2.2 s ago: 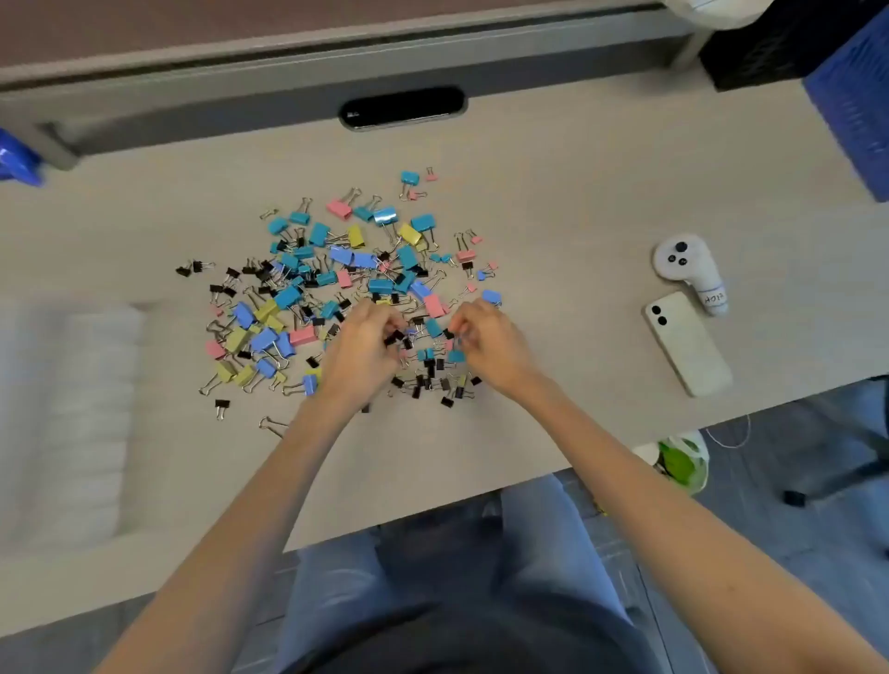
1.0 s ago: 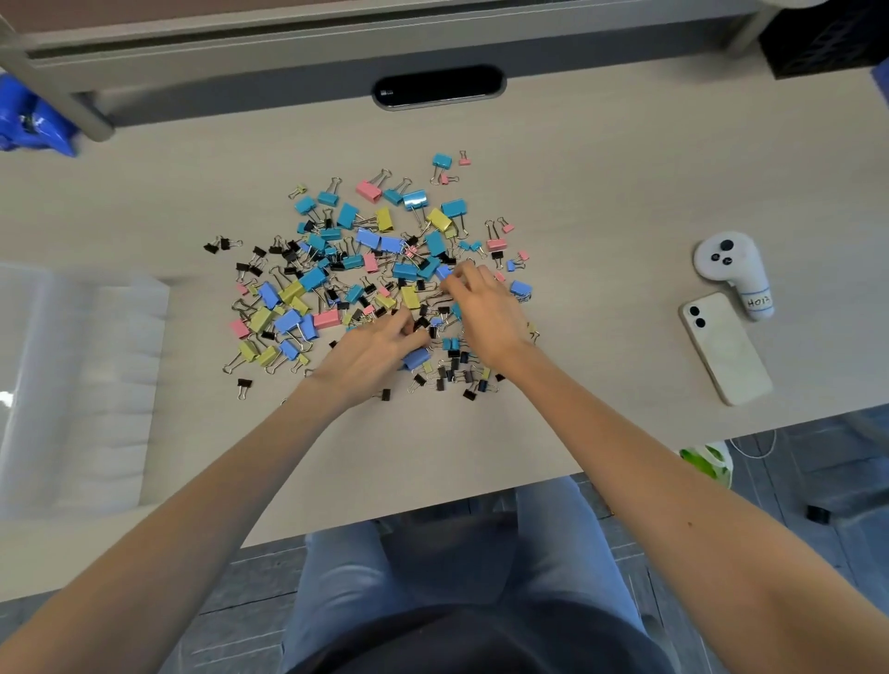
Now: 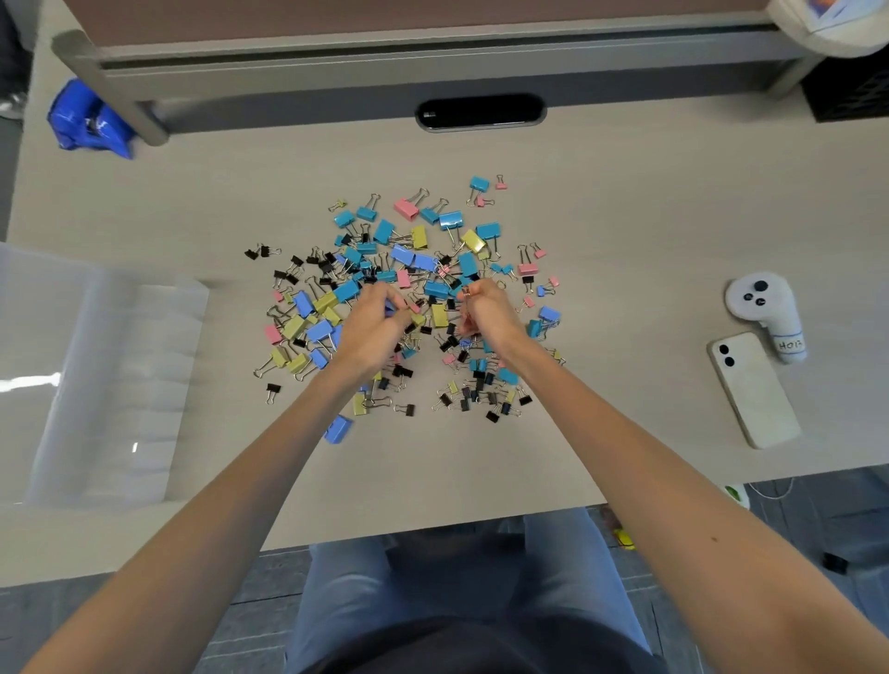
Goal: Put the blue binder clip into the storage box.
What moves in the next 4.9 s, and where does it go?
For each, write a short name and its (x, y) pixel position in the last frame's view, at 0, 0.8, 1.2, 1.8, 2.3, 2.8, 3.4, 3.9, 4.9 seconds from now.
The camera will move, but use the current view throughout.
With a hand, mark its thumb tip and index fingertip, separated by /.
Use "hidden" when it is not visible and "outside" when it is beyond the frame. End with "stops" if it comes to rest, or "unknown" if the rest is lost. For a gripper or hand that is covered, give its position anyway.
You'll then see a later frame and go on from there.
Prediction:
bunch of blue, yellow and pink binder clips: hidden hidden (472, 280) (491, 274) (476, 298) (481, 282) (491, 283) (497, 265) (468, 271)
bunch of teal and blue binder clips: hidden hidden hidden hidden (403, 280) (408, 287) (408, 291) (400, 279) (387, 259)
left hand: (406, 312)/(409, 310) (411, 310)/(404, 292) (440, 285)/(422, 268) (440, 279)/(425, 253) (418, 273)/(407, 267) (401, 282)/(421, 269) (423, 265)/(431, 288) (478, 303)/(436, 289) (400, 260)/(389, 263)
right hand: (469, 313)/(460, 300) (435, 323)/(437, 296) (459, 290)/(466, 265) (477, 271)/(479, 279) (470, 312)/(468, 279) (470, 292)/(474, 279) (479, 262)/(471, 280) (475, 273)/(488, 253) (448, 265)/(450, 256)

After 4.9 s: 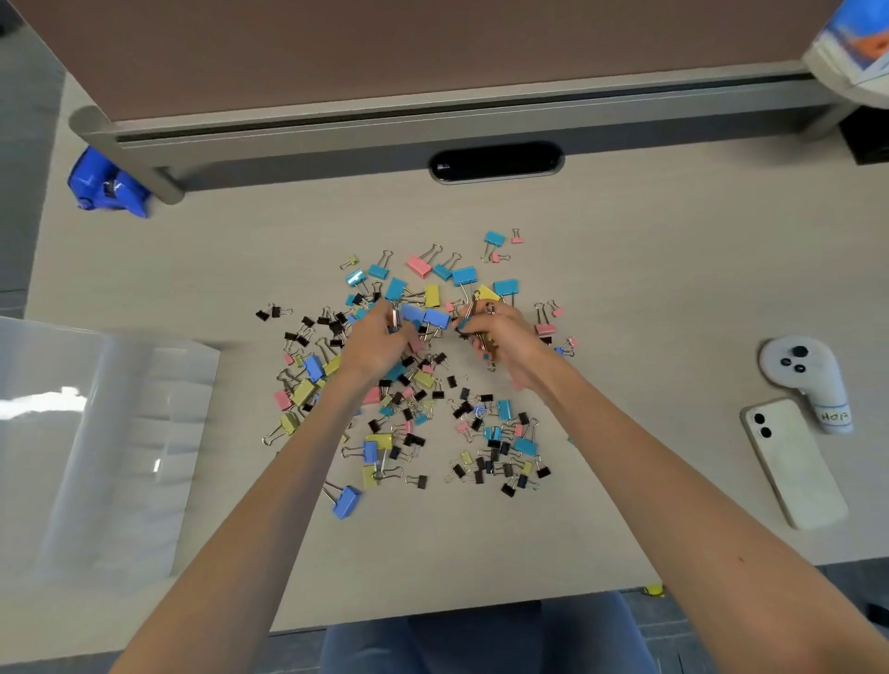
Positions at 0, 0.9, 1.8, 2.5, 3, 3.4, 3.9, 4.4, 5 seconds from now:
bunch of blue, yellow and pink binder clips: (482, 338) (452, 320) (487, 348) (471, 352) (261, 420) outside outside outside outside
bunch of teal and blue binder clips: (399, 324) (419, 314) (418, 309) (401, 305) (258, 377) (108, 393) (106, 361) (76, 368) (88, 364)
left hand: (411, 325)/(401, 327) (424, 313)/(397, 301) (425, 304)/(391, 293) (416, 296)/(401, 322) (265, 356)/(277, 362) (116, 374)/(134, 378) (111, 354)/(123, 353) (86, 352)/(82, 386) (99, 371)/(80, 365)
right hand: (461, 332)/(464, 321) (467, 325)/(455, 307) (488, 351)/(491, 333) (470, 349)/(477, 331) (347, 379)/(355, 355) (206, 390)/(216, 369) (158, 362)/(171, 341) (152, 375)/(154, 342) (164, 367)/(137, 344)

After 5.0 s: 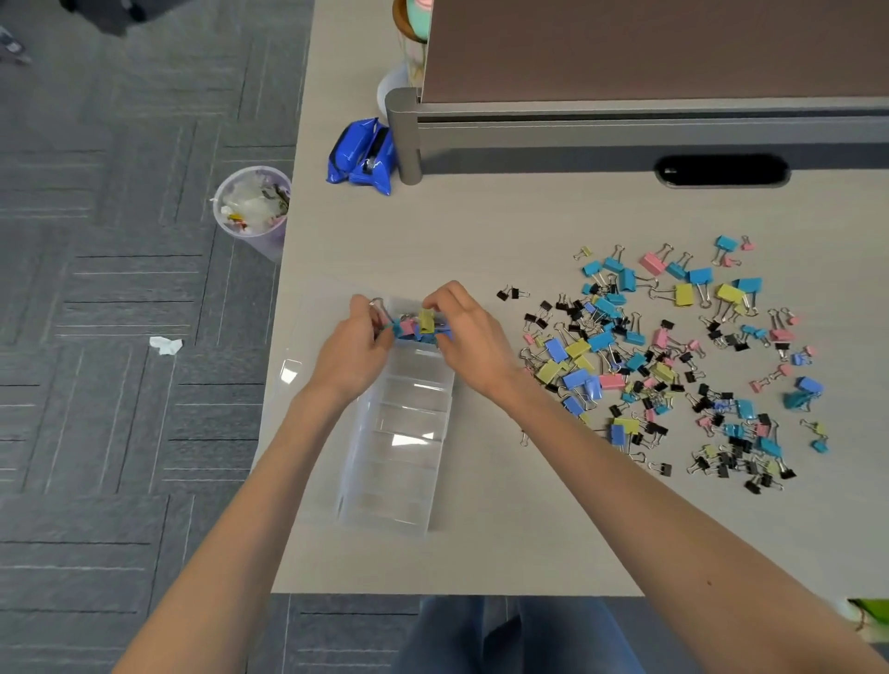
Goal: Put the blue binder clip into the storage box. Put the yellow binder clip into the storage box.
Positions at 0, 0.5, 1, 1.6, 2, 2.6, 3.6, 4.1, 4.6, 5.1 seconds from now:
bunch of teal and blue binder clips: (385, 322) (423, 316) (432, 321) (443, 328) (437, 334) (445, 324) stops
left hand: (388, 330)/(373, 322) (425, 320)/(424, 293) (415, 338)/(473, 308) (412, 330)/(414, 309) (400, 330)/(410, 329) (399, 333)/(406, 328) (408, 324)/(419, 312) (480, 334)/(490, 334) (534, 390)/(556, 358) (544, 380)/(542, 355)
right hand: (448, 332)/(428, 308) (490, 327)/(478, 316) (517, 340)/(501, 325) (467, 340)/(467, 326) (444, 349)/(450, 332) (473, 314)/(470, 303) (450, 311)/(460, 301) (532, 345)/(532, 339) (589, 382)/(597, 366) (578, 379)/(588, 356)

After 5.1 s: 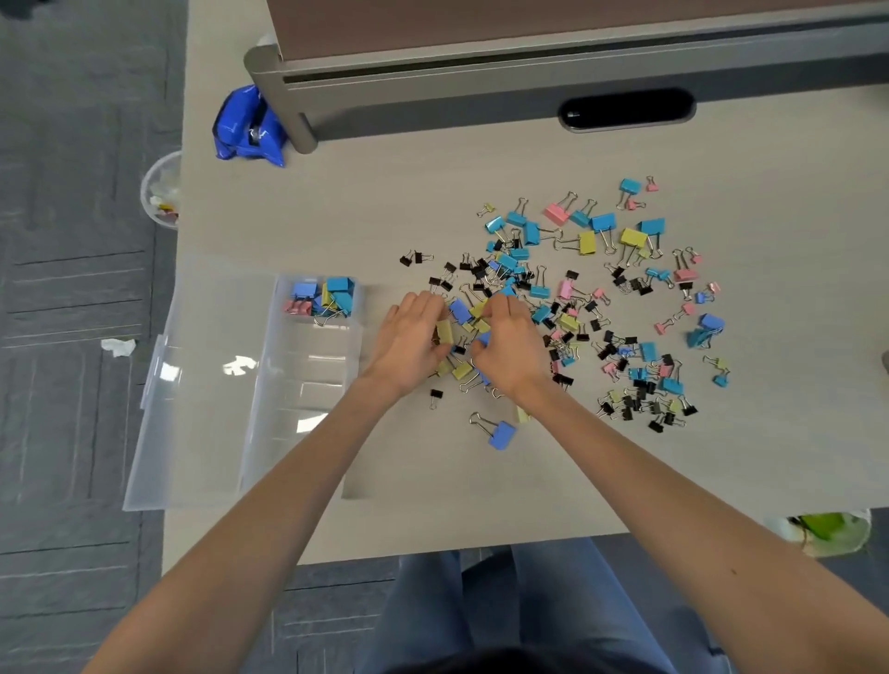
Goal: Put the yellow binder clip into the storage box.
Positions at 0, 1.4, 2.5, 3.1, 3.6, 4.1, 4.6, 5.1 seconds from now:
bunch of yellow and blue binder clips: (444, 331) (451, 308) (465, 304) (466, 306) (467, 307) (474, 315) (478, 331) (497, 319)
bunch of blue and teal binder clips: hidden (514, 341) (568, 287) (536, 292) (510, 300) (563, 288) (575, 326) (595, 311)
left hand: (446, 342)/(441, 317) (464, 310)/(448, 292) (471, 295)/(467, 302) (499, 298)/(478, 321) (494, 299)/(466, 295) (486, 295)/(490, 305) (497, 319)/(504, 311) (510, 299)/(513, 305)
right hand: (480, 338)/(488, 314) (512, 349)/(510, 327) (547, 288)/(550, 286) (527, 290)/(526, 286) (501, 308)/(515, 277) (543, 287)/(538, 285) (563, 313)/(555, 315) (576, 309)/(571, 297)

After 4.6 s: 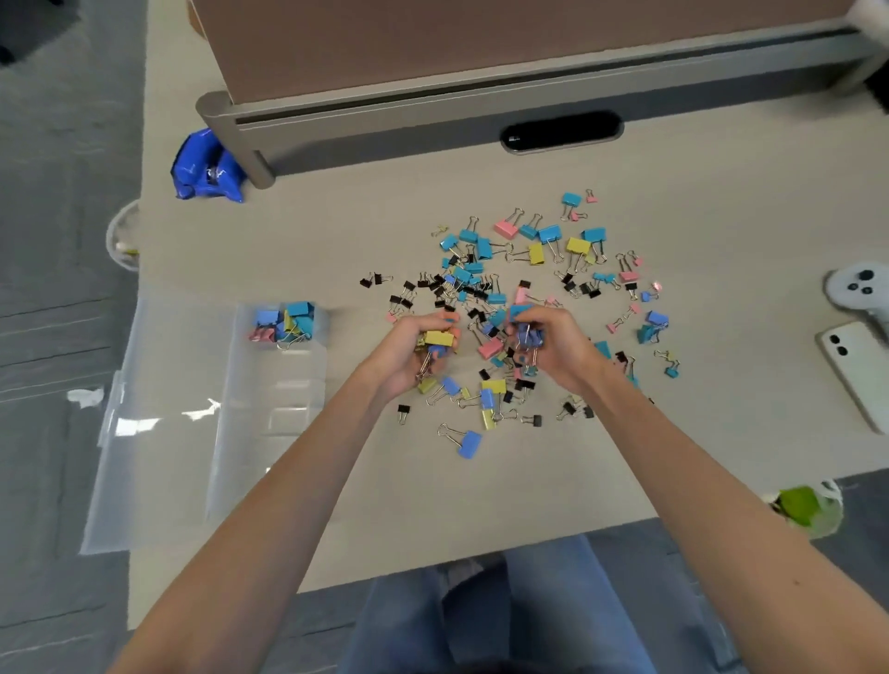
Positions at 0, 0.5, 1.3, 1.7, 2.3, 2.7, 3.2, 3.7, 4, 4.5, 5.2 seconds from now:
bunch of yellow and blue binder clips: (436, 343) (455, 332) (449, 314) (467, 349) hidden hidden hidden hidden hidden (482, 358) (369, 338)
bunch of blue and teal binder clips: (526, 331) (573, 316) (553, 310) (565, 309) (608, 313) (620, 302) (566, 275) (620, 257) (624, 230) (606, 227) (442, 286)
left hand: (453, 330)/(459, 323) (465, 312)/(470, 318) (455, 294)/(474, 305) (480, 340)/(478, 349) (497, 337)/(493, 328) (513, 339)/(478, 359) (489, 338)/(468, 353) (499, 316)/(478, 354) (488, 319)/(472, 350) (490, 337)/(480, 351) (388, 317)/(389, 341)
right hand: (514, 320)/(507, 322) (527, 316)/(521, 305) (505, 330)/(521, 341) (516, 317)/(521, 335) (554, 327)/(548, 332) (552, 315)/(558, 320) (507, 293)/(509, 270) (573, 280)/(577, 256) (583, 255)/(591, 215) (569, 252)/(569, 231) (413, 298)/(420, 309)

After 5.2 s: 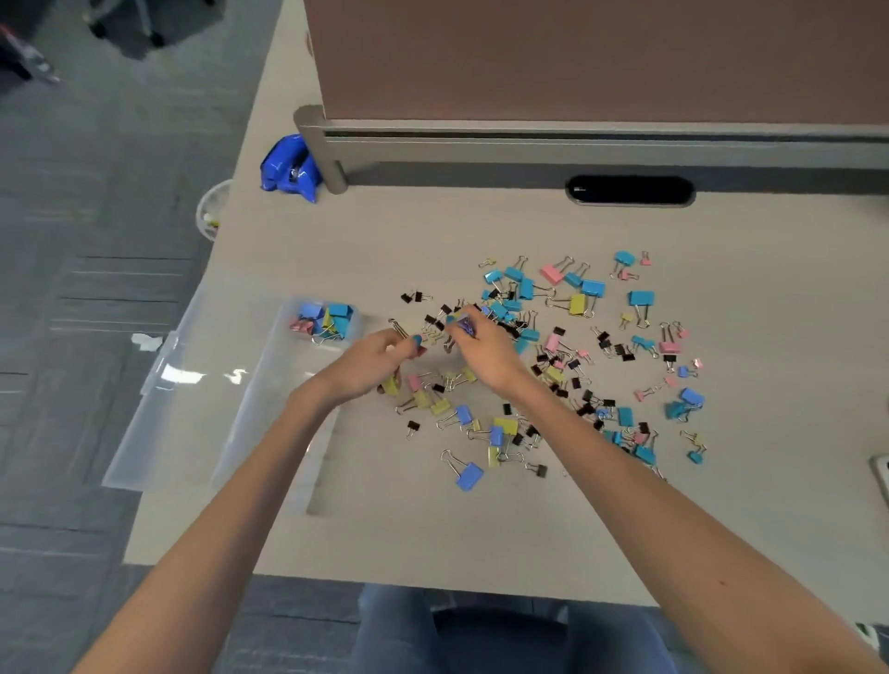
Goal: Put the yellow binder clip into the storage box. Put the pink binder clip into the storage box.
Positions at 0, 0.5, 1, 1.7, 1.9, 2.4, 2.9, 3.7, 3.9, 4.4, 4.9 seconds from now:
bunch of yellow and blue binder clips: (397, 350) (314, 346) (270, 345) (257, 347) (275, 331) hidden hidden (314, 356) stops
bunch of blue and teal binder clips: (463, 327) (369, 339) (319, 340) (317, 360) stops
left hand: (419, 335)/(416, 357) (314, 348)/(297, 323) (273, 341)/(270, 342) (262, 324)/(263, 327) (275, 312)/(278, 320) (331, 338)/(325, 334) (338, 325)/(346, 310) (444, 353)/(445, 345) (432, 390)/(439, 375) (470, 487)/(476, 455) (477, 501)/(479, 469)
right hand: (448, 322)/(452, 333) (351, 336)/(362, 342) (309, 343)/(325, 341) (322, 353)/(302, 329) (329, 342)/(317, 327) (395, 343)/(378, 325) (421, 359)/(399, 339) (514, 348)/(498, 340) (536, 363)/(521, 358) (541, 420)/(518, 406) (533, 448)/(503, 431)

